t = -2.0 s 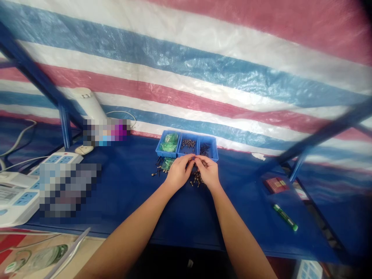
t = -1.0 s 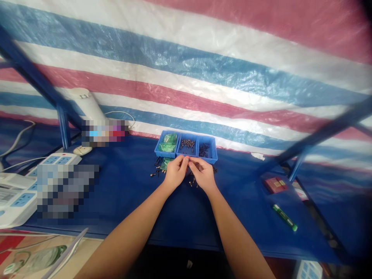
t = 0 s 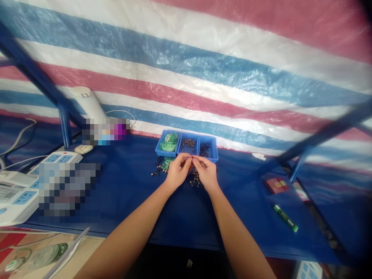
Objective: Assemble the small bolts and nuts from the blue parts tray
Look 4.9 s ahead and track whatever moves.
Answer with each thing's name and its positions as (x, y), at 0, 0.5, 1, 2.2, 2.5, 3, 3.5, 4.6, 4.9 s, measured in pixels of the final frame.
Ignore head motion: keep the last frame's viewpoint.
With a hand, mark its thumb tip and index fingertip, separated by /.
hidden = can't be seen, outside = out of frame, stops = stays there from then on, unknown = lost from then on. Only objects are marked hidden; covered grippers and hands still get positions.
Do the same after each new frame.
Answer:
left hand: (191, 161)/(191, 158) (189, 159)/(189, 160) (191, 160)/(192, 157) (190, 160)/(190, 161) (189, 160)/(189, 163) (189, 159)/(188, 161) (190, 160)/(189, 159) (182, 155)/(185, 159) (183, 156)/(186, 159)
right hand: (195, 160)/(193, 156) (193, 162)/(192, 158) (195, 160)/(193, 157) (194, 161)/(192, 158) (191, 163)/(190, 158) (192, 162)/(191, 157) (193, 161)/(192, 157) (189, 169)/(185, 165) (186, 173)/(183, 169)

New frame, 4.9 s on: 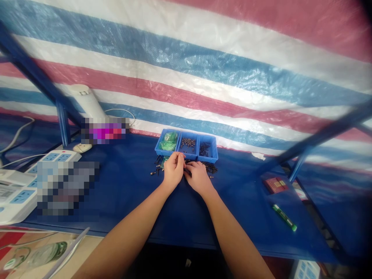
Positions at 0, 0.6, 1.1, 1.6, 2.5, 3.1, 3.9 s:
left hand: (182, 155)/(185, 158) (182, 155)/(184, 158) (188, 157)/(190, 156) (189, 158)/(189, 161) (188, 157)/(187, 164) stops
right hand: (185, 172)/(183, 168) (190, 169)/(185, 168) (193, 162)/(195, 160) (193, 160)/(193, 158) stops

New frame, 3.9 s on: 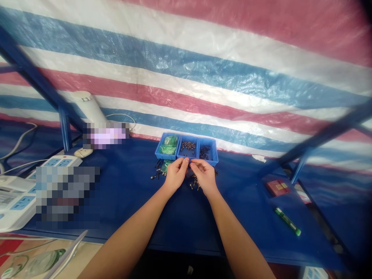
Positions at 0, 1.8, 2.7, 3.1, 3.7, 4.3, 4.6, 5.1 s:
right hand: (193, 164)/(192, 162) (214, 164)/(209, 164) (198, 197)/(202, 187) (192, 194)/(195, 191) (188, 200)/(188, 200) (183, 198)/(184, 196) (186, 176)/(186, 175) (193, 167)/(192, 164)

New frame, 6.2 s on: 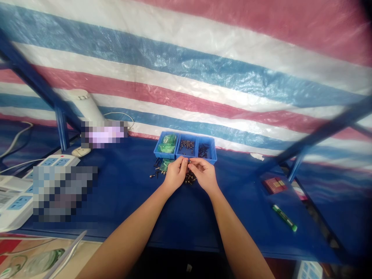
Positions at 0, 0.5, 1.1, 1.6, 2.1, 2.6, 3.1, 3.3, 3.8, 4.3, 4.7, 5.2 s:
left hand: (187, 161)/(187, 167) (188, 162)/(189, 164) (190, 164)/(191, 159) (189, 163)/(190, 160) (188, 163)/(189, 161) (189, 164)/(190, 163) (189, 164)/(189, 163) (188, 163)/(189, 165) (186, 162)/(187, 166) (186, 161)/(187, 168) stops
right hand: (190, 165)/(190, 161) (191, 164)/(190, 162) (194, 162)/(192, 161) (193, 163)/(192, 159) (192, 163)/(190, 159) (192, 163)/(191, 158) (193, 163)/(192, 159) (192, 164)/(192, 160) (190, 166)/(189, 161) (190, 164)/(190, 161) (194, 162)/(194, 157) (189, 171)/(187, 170)

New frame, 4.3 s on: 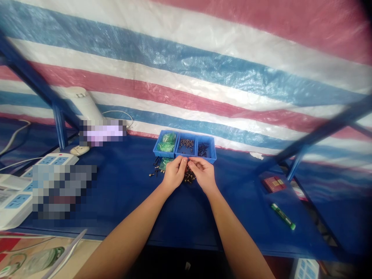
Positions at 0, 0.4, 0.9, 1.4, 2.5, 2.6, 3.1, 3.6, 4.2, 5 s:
left hand: (186, 160)/(187, 167) (185, 159)/(185, 167) (183, 159)/(184, 167) (184, 159)/(185, 167) (191, 162)/(191, 161) (190, 162)/(191, 161) (187, 160)/(187, 164) (188, 161)/(189, 163) (188, 162)/(189, 158) (191, 162)/(192, 158)
right hand: (190, 163)/(189, 160) (194, 161)/(193, 156) (189, 170)/(187, 169) (187, 180)/(183, 181) (194, 162)/(195, 159) (194, 162)/(195, 159) (190, 164)/(189, 159) (192, 162)/(192, 158) (198, 159)/(198, 155) (196, 159)/(194, 158)

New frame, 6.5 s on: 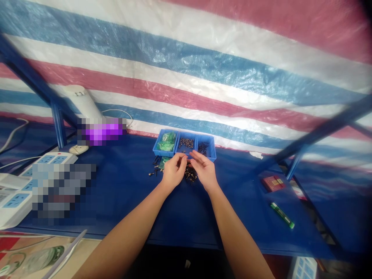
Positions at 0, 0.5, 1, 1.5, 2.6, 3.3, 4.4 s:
left hand: (186, 159)/(187, 159) (183, 159)/(185, 158) (183, 158)/(185, 158) (183, 159)/(185, 159) (192, 164)/(192, 159) stops
right hand: (192, 160)/(193, 152) (178, 187)/(181, 184) (185, 177)/(183, 179) (182, 180)/(181, 181) (196, 159)/(195, 158) (197, 158)/(195, 157) (195, 160)/(193, 161)

